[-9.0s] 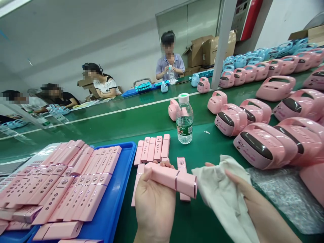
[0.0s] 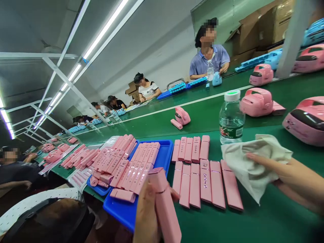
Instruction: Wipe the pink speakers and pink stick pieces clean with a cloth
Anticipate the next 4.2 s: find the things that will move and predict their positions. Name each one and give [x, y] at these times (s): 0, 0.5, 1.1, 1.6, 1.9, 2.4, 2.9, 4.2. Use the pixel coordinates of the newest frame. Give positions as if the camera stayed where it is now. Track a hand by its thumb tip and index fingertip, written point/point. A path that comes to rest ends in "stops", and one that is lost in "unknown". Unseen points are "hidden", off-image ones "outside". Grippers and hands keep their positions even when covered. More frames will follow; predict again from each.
white cloth: [252, 164] [257, 193] [284, 180] [270, 169] [263, 163] [229, 211] [249, 184] [246, 170]
pink stick piece: [165, 206] [235, 205] [214, 189] [199, 181] [216, 191] [208, 184] hidden [178, 179]
left hand: [153, 179]/[165, 175] [209, 166]/[231, 167] [203, 162]/[219, 165] [188, 158]/[202, 156] [201, 162]/[220, 166] [203, 161]/[212, 159] unknown
right hand: [246, 152]/[241, 149] [248, 190]/[229, 165] [257, 173]/[236, 158] unknown

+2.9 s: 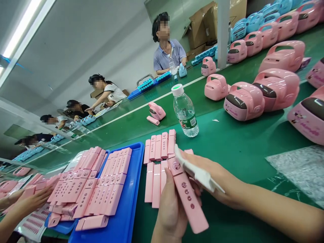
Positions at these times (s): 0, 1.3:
white cloth: [198, 174] [201, 157]
right hand: [194, 179]/[181, 169] [193, 158]/[191, 154]

